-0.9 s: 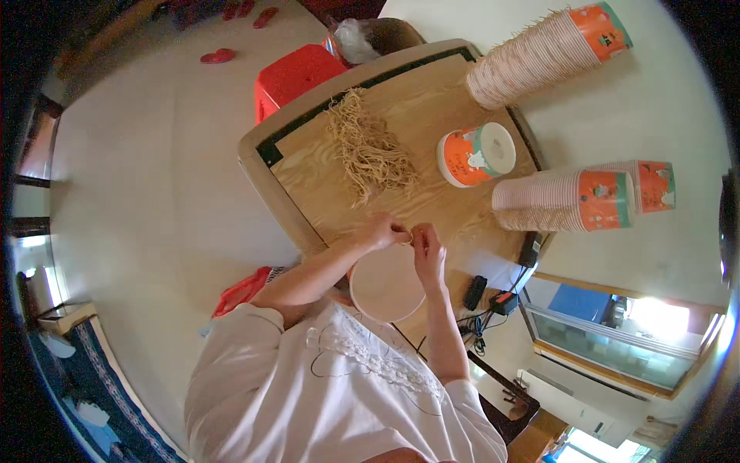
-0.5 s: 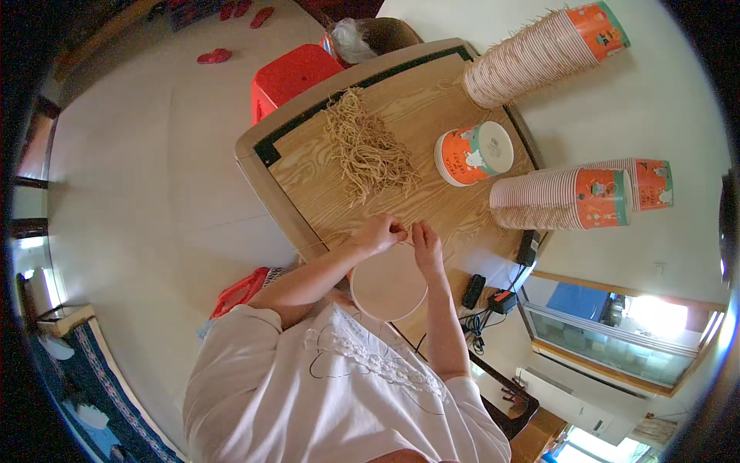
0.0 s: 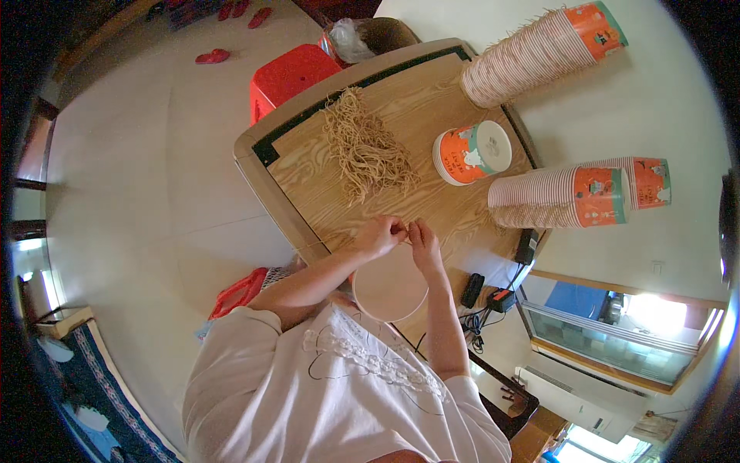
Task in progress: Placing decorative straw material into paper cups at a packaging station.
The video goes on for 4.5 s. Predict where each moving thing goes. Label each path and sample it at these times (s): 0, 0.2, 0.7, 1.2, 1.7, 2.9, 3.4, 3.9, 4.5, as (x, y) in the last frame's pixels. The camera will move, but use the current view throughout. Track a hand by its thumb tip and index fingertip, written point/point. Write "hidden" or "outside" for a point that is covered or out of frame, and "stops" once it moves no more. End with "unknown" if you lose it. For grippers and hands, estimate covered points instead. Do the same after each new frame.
left hand: (405, 233)/(398, 233) (404, 235)/(397, 235) (390, 245)/(391, 236) (393, 245)/(395, 241) (392, 241)/(394, 237) (398, 240)/(397, 236) (397, 239)/(394, 237) stops
right hand: (412, 226)/(414, 233) (412, 232)/(412, 235) (412, 239)/(412, 238) stops

